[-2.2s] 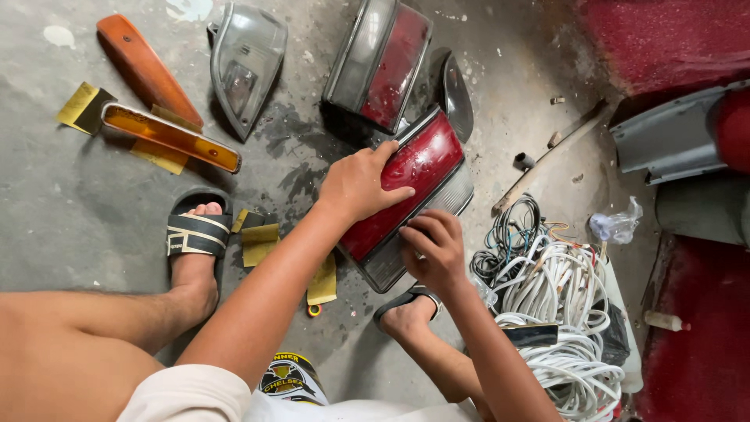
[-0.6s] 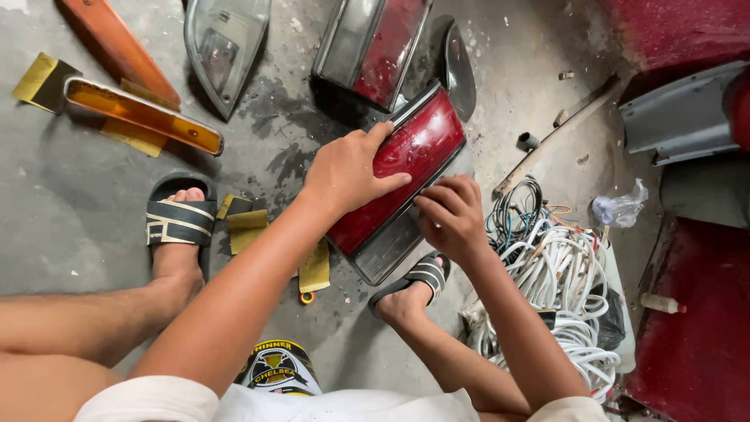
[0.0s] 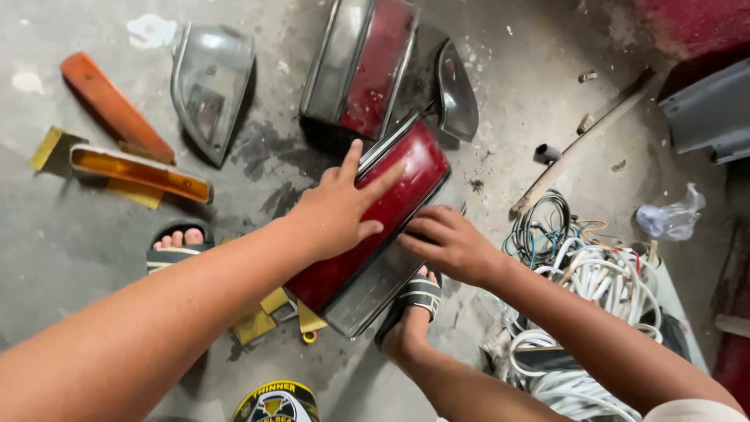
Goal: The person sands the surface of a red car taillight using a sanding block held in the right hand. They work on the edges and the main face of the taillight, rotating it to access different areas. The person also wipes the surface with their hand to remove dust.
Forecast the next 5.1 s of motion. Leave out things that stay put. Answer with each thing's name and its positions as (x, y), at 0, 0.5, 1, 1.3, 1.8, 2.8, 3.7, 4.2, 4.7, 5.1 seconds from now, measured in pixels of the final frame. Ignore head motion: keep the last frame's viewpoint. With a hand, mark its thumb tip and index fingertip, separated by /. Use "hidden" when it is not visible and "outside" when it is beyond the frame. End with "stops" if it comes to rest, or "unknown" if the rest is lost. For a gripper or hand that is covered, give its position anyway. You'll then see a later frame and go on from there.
red and clear car taillight: (373, 232) (380, 223) (377, 214) (374, 214) (375, 216) (375, 215) (384, 211) stops
left hand: (378, 226)/(398, 163) (376, 240)/(414, 159) (382, 237)/(422, 159) (381, 239)/(422, 159) (381, 242)/(423, 160) (380, 240)/(422, 161) stops
right hand: (413, 250)/(398, 241) (451, 212)/(434, 207) (442, 213)/(432, 211) (435, 211)/(425, 211) (434, 219)/(422, 213) (441, 216)/(430, 209) (449, 203)/(438, 201) (444, 217)/(430, 216) (441, 236)/(419, 227) (444, 235)/(422, 226)

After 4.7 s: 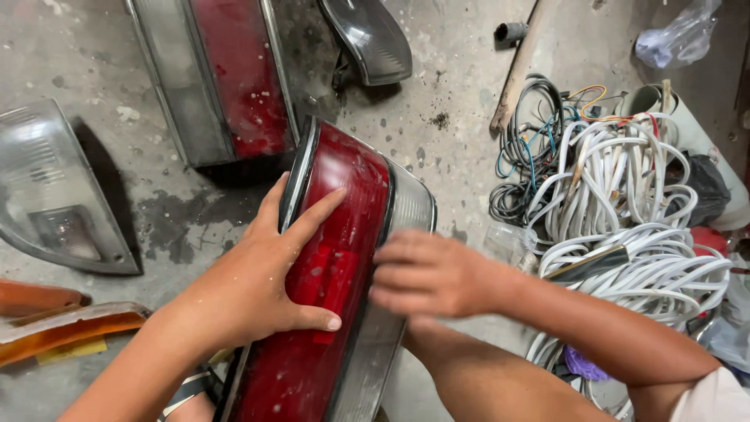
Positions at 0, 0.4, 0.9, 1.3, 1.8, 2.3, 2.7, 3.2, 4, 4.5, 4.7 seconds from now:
right hand: (407, 327)/(379, 295) (409, 332)/(382, 293) (396, 278)/(388, 268) (380, 323)/(373, 317) (378, 333)/(370, 324) (423, 217)/(411, 213) (409, 241)/(396, 226) (410, 200)/(399, 205) (406, 194)/(400, 198) (404, 198)/(396, 205) (407, 192)/(398, 198)

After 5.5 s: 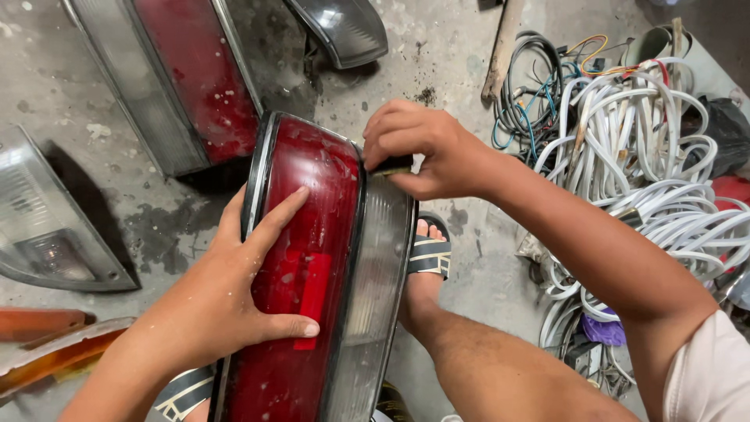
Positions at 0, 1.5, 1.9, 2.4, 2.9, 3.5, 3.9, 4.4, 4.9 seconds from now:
dark folded sandpaper piece: (390, 165) (389, 146) (388, 142) (397, 130) (389, 136) (383, 136) (382, 137) (384, 146) (391, 160)
right hand: (391, 166)/(369, 171) (386, 151)/(368, 156) (381, 148)/(365, 152) (397, 136)/(377, 138) (389, 143)/(371, 151) (382, 143)/(361, 150) (375, 146)/(358, 151) (379, 151)/(362, 154) (375, 160)/(370, 162)

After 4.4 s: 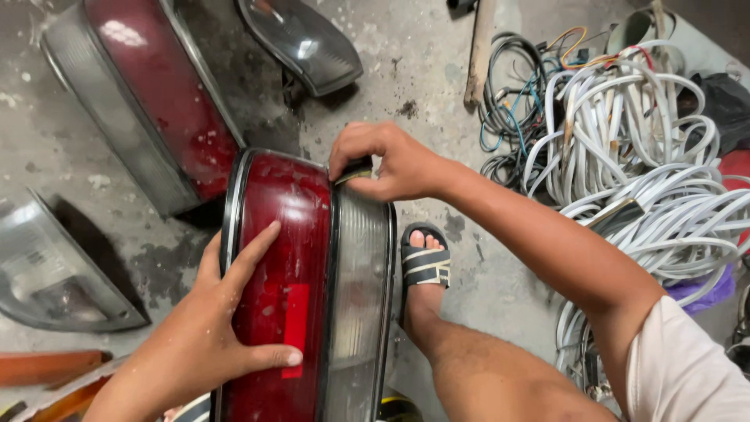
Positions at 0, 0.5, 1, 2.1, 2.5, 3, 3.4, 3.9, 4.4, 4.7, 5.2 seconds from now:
red and clear car taillight: (306, 308) (305, 307) (304, 306) (300, 310) (298, 311) (290, 312) (268, 323) (260, 326) (231, 345) (235, 344) (238, 346)
dark folded sandpaper piece: (354, 171) (362, 184) (370, 189) (363, 181) (350, 185) (351, 208) hidden hidden hidden hidden hidden
left hand: (298, 362)/(275, 225) (302, 363)/(281, 223) (304, 363)/(282, 224) (307, 365)/(285, 224) (308, 365)/(284, 222) (304, 364)/(286, 218) (299, 367)/(281, 221) (307, 368)/(286, 221) (299, 355)/(275, 225) (303, 343)/(282, 220) (306, 342)/(282, 217)
right hand: (351, 176)/(334, 182) (346, 186)/(341, 188) (356, 183)/(343, 195) (356, 182)/(337, 192) (349, 183)/(328, 198) (335, 207)/(324, 215) (320, 238)/(319, 241) (317, 319)/(319, 307) (322, 303)/(322, 290) (317, 333)/(320, 319) (327, 312)/(323, 296)

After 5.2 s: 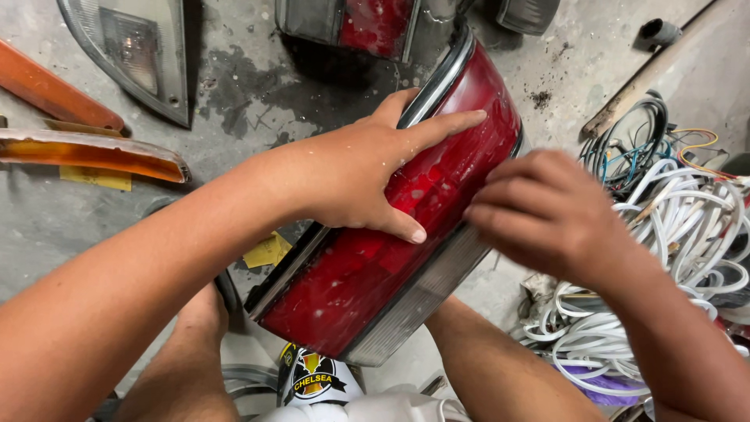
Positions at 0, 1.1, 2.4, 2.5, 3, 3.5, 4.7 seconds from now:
red and clear car taillight: (396, 206) (383, 276) (382, 323) (382, 323) (382, 323) (382, 323) (242, 307)
dark folded sandpaper piece: hidden hidden hidden hidden hidden (461, 420) (494, 151)
left hand: (419, 244)/(480, 112) (243, 303)/(249, 153) outside/(229, 381) outside outside outside outside/(35, 394)
right hand: (471, 230)/(471, 213) (433, 270)/(431, 255) (385, 305)/(352, 316) (392, 287)/(372, 285) (358, 325)/(338, 340) (467, 416)/(452, 391) (507, 117)/(493, 129)

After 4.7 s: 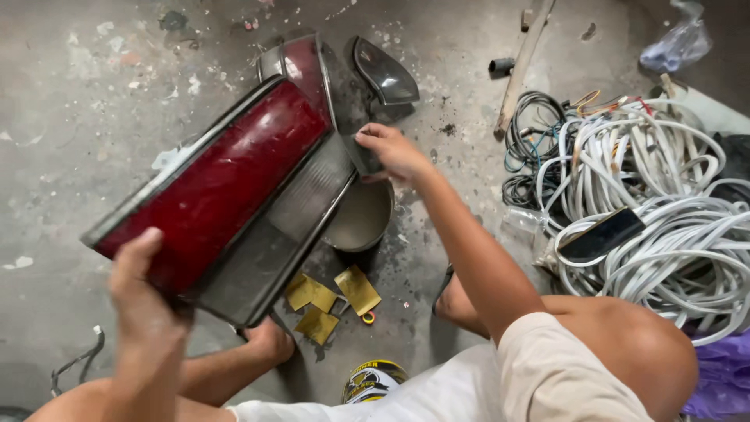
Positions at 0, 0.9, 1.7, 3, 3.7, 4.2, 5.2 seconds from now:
red and clear car taillight: (229, 205) (227, 253) (246, 235) (247, 235) (262, 231) (264, 227) (261, 235)
dark folded sandpaper piece: (363, 154) hidden hidden (179, 171) (187, 217) (187, 246) (356, 187)
left hand: (158, 233)/(169, 223) (133, 204)/(158, 198) (150, 171)/(180, 198) (144, 166)/(195, 193) (162, 182)/(195, 211) (179, 179)/(198, 209) (186, 181)/(203, 216)
right hand: (356, 136)/(355, 144) (342, 217)/(346, 208) (359, 208)/(365, 210) (176, 175)/(190, 150) (198, 221)/(203, 220) (202, 248)/(214, 237) (363, 185)/(372, 184)

